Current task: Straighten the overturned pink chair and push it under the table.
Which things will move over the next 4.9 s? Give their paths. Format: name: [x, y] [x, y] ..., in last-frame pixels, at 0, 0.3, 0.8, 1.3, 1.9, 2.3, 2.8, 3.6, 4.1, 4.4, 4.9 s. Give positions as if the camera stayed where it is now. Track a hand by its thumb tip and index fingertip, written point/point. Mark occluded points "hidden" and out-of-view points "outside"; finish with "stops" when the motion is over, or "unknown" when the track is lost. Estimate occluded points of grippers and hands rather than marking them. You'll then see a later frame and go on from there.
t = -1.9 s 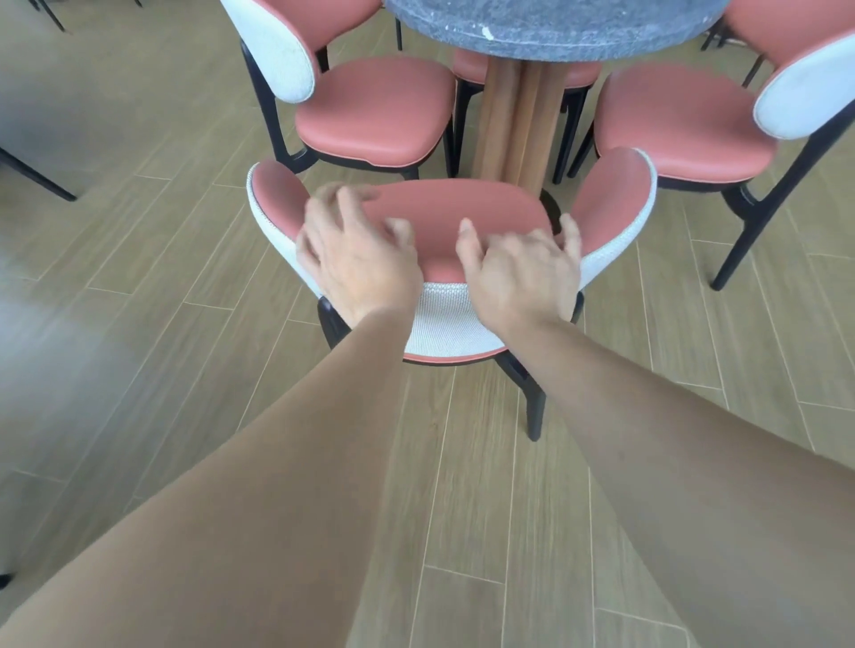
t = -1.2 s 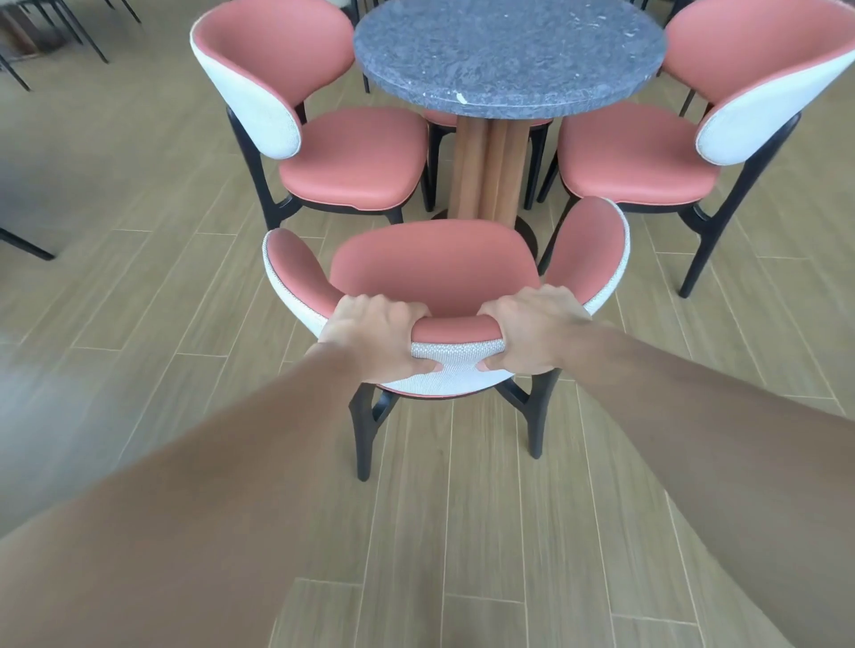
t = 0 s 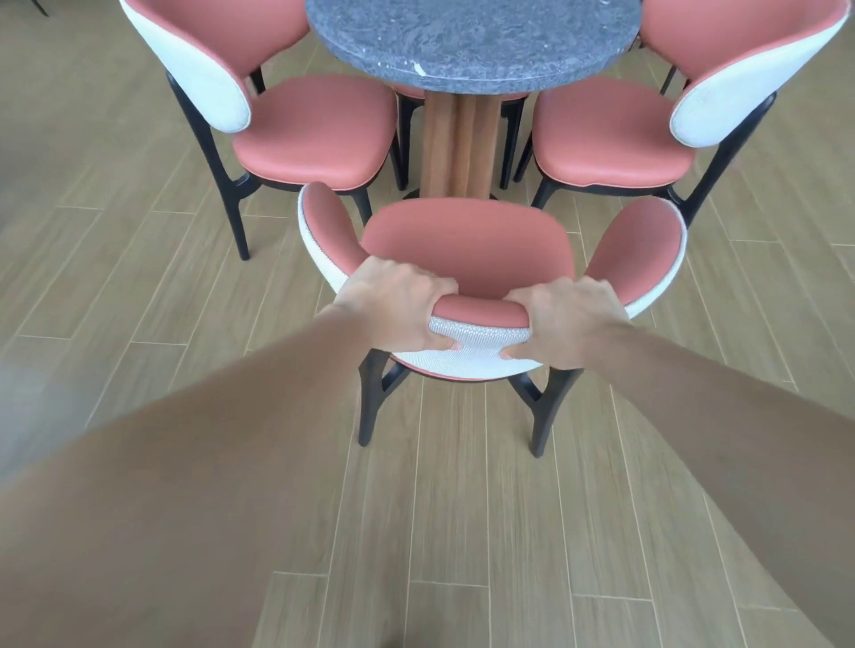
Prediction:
pink chair with white back: [474, 294] [500, 237] [510, 213] [512, 218] [470, 239] [489, 240] [497, 228] [495, 204] [540, 146] stops
left hand: [461, 340]/[446, 304] [493, 269]/[473, 239] [503, 246]/[486, 217] [508, 254]/[479, 225] [458, 283]/[428, 252] [489, 283]/[458, 255] [493, 273]/[463, 246] [498, 235]/[463, 209] unknown
right hand: [496, 347]/[499, 310] [518, 279]/[520, 245] [531, 253]/[528, 220] [534, 254]/[533, 226] [487, 278]/[493, 251] [518, 279]/[533, 256] [524, 271]/[528, 247] [499, 209]/[507, 195] unknown

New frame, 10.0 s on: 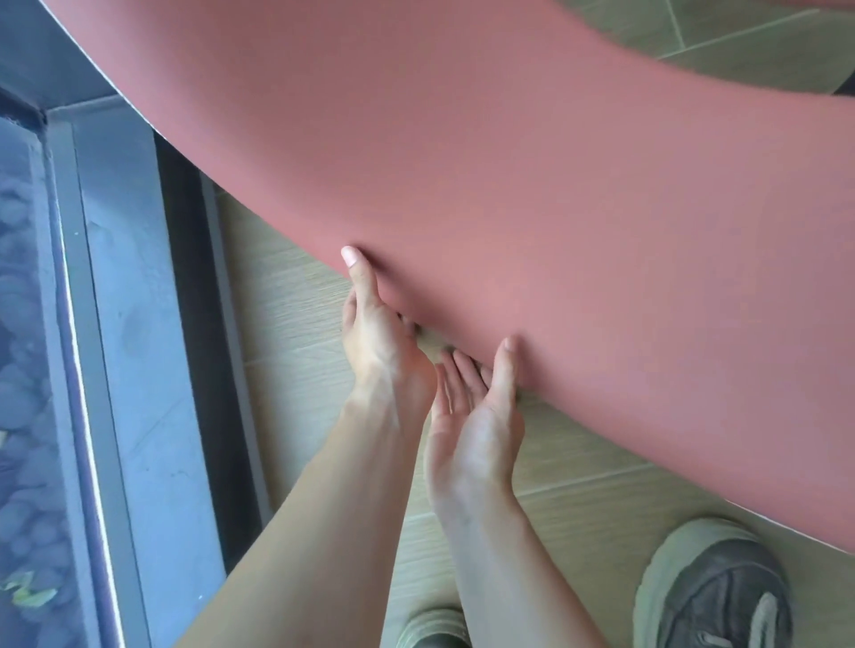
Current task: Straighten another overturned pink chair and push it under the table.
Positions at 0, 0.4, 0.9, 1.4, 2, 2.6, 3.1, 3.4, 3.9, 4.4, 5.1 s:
pink chair with white back: [521, 187] [525, 183] outside hidden hidden hidden hidden hidden hidden hidden hidden
left hand: [352, 242]/[386, 262] [387, 227]/[398, 263] unknown
right hand: [504, 334]/[467, 343] [524, 310]/[491, 337] unknown

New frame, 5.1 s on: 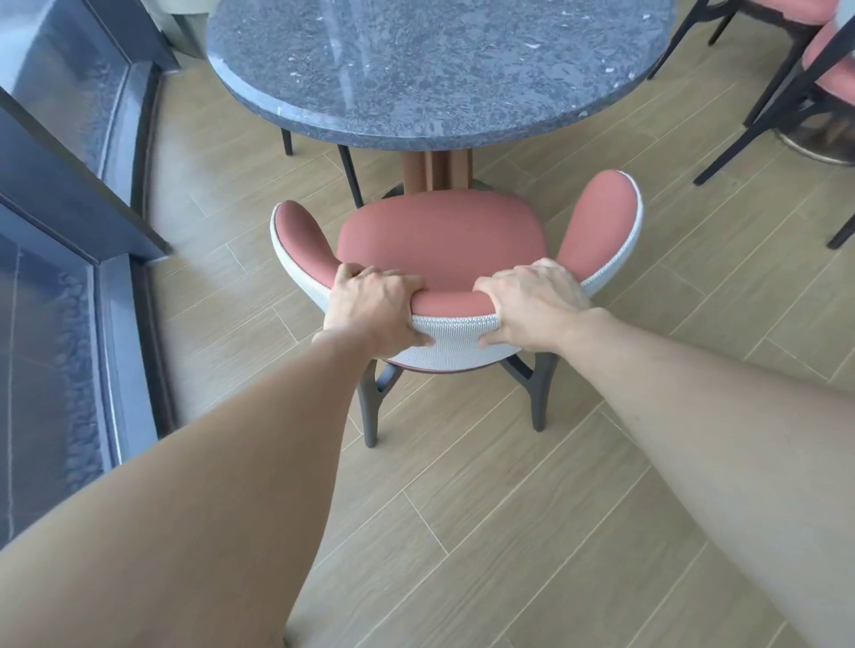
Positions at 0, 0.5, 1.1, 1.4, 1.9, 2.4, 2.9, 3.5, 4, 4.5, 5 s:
pink chair with white back: [452, 281] [442, 252] [361, 251] [338, 257] [418, 285] [581, 311] [652, 299] [678, 217] [674, 205] [683, 207] [725, 208]
left hand: [435, 338]/[418, 297] [423, 306]/[407, 268] [320, 302]/[312, 278] [293, 312]/[288, 280] [402, 351]/[393, 321] [595, 379]/[575, 359] [683, 356]/[660, 325] [713, 268]/[683, 237] [706, 252]/[678, 217] [708, 253]/[681, 221] [765, 255]/[743, 238]
right hand: [472, 343]/[484, 298] [458, 309]/[471, 268] [357, 309]/[377, 290] [324, 315]/[343, 295] [441, 347]/[446, 311] [631, 371]/[620, 339] [723, 354]/[704, 314] [753, 265]/[711, 223] [740, 248]/[708, 213] [743, 246]/[712, 209] [801, 248]/[781, 222]

